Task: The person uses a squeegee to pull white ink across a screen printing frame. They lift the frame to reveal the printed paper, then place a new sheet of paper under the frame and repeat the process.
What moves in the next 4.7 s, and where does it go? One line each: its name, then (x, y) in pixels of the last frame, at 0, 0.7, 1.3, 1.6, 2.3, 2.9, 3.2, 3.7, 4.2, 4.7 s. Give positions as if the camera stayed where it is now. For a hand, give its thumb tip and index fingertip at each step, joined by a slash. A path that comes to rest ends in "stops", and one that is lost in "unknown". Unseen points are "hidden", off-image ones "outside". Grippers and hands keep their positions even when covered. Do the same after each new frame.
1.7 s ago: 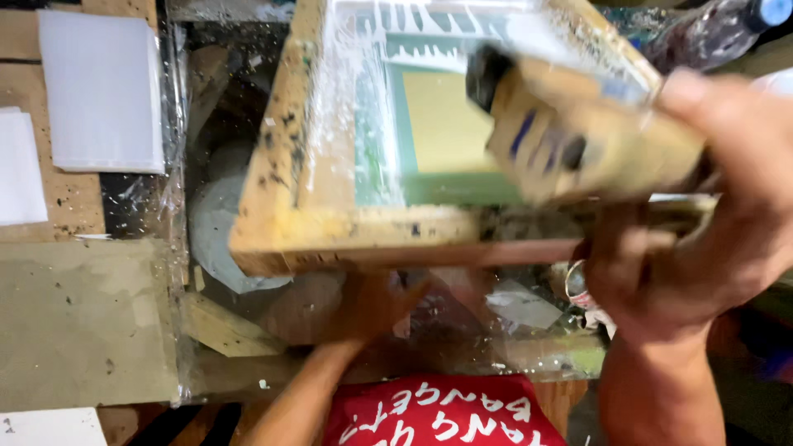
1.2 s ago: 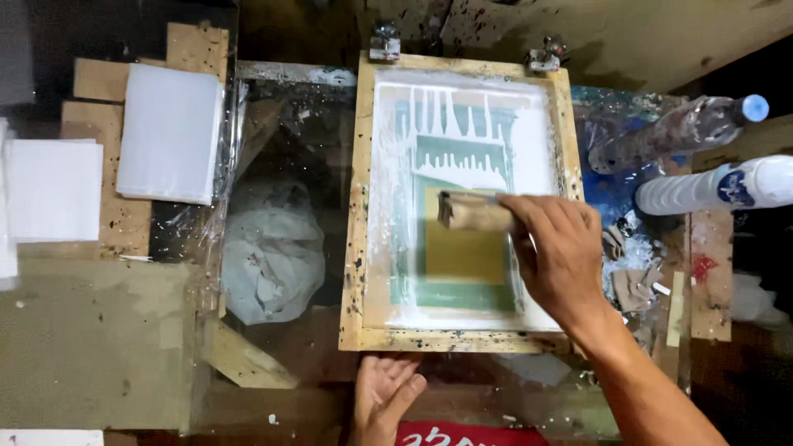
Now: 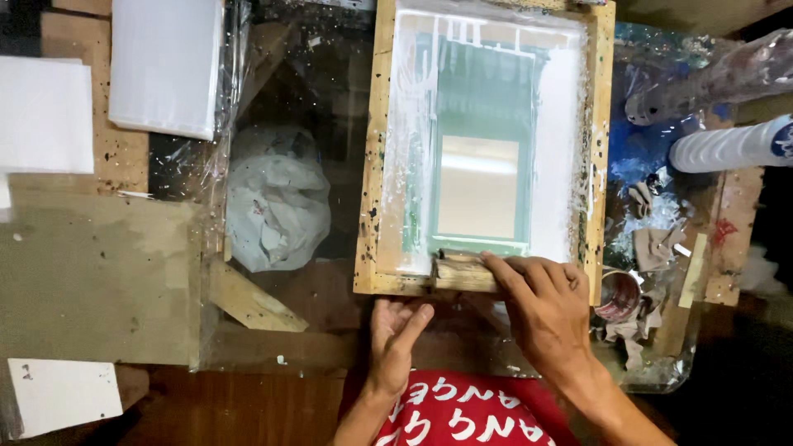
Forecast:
wooden squeegee: (481, 274) (474, 126) (463, 232) (465, 148) (466, 228) (474, 106) (517, 218) outside outside outside
wooden screen printing frame: (483, 149) (483, 149) (483, 149) (483, 149) (483, 149) (483, 149) (490, 146) (563, 54) (580, 46) (584, 58)
left hand: (426, 316)/(410, 308) (425, 307)/(413, 296) (422, 299)/(411, 292) (423, 300)/(412, 294) (429, 296)/(417, 293) (429, 302)/(399, 314) (429, 328)/(409, 328) (421, 156)/(426, 151) (351, 145)/(367, 138) (367, 125)/(372, 135)
right hand: (483, 295)/(488, 260) (500, 150)/(483, 114) (495, 249)/(467, 217) (492, 173)/(472, 137) (491, 260)/(472, 217) (493, 138)/(481, 89) (557, 247)/(541, 207) (776, 138)/(791, 37) outside outside

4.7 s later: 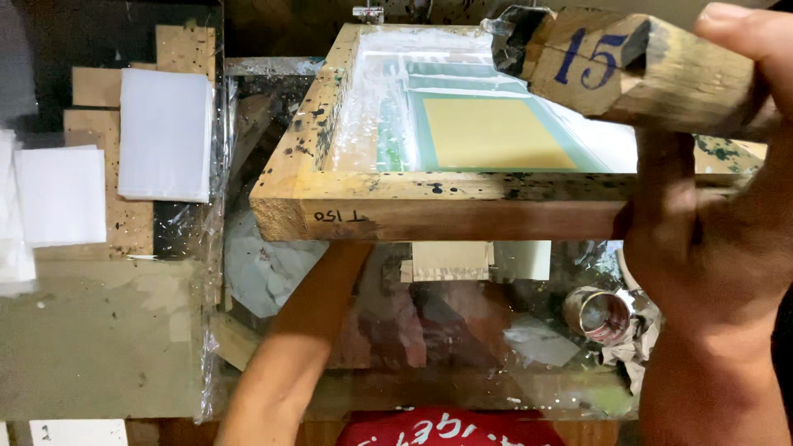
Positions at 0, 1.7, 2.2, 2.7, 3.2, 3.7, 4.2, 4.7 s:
wooden squeegee: (632, 68) hidden (626, 59) (607, 116) (607, 130) (525, 252) (457, 124) (425, 76)
wooden screen printing frame: (483, 124) hidden (529, 119) (470, 143) (470, 145) (464, 173) (446, 188) (446, 188)
clear sheet with white printed rectangle: hidden (276, 250) (172, 318) stops
left hand: (354, 172)/(359, 181) (208, 280)/(210, 269) (144, 355)/(125, 353) (433, 290)/(413, 253) (430, 287)/(411, 272) (438, 371)/(401, 343) (413, 360)/(390, 359) (415, 362)/(401, 341)

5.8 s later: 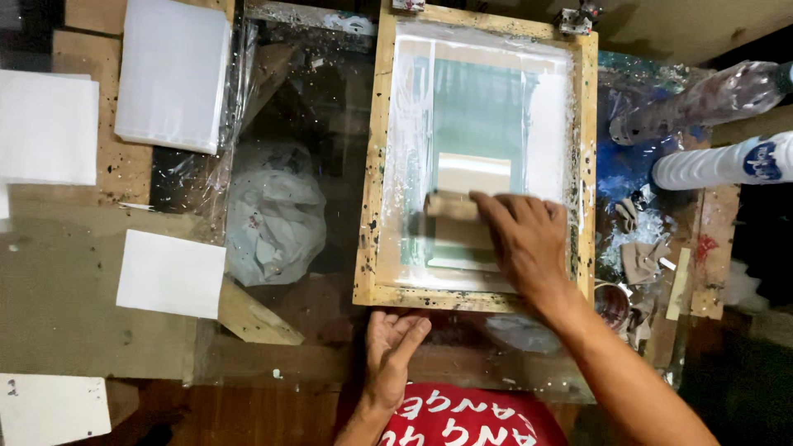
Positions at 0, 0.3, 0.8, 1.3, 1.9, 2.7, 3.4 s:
wooden squeegee: (468, 208) (476, 91) (459, 248) (465, 163) (459, 250) (477, 128) (625, 243)
wooden screen printing frame: (478, 161) (478, 161) (478, 161) (478, 161) (478, 161) (478, 161) (546, 166)
left hand: (425, 330)/(401, 332) (423, 324)/(396, 331) (419, 312)/(408, 307) (419, 312)/(407, 306) (419, 310)/(405, 311) (417, 309)/(397, 315) (416, 294)/(426, 291)
right hand: (495, 218)/(479, 197) (489, 124)/(480, 92) (489, 268)/(467, 232) (489, 183)/(470, 151) (493, 269)/(461, 235) (494, 158)/(488, 117) (646, 273)/(676, 246)

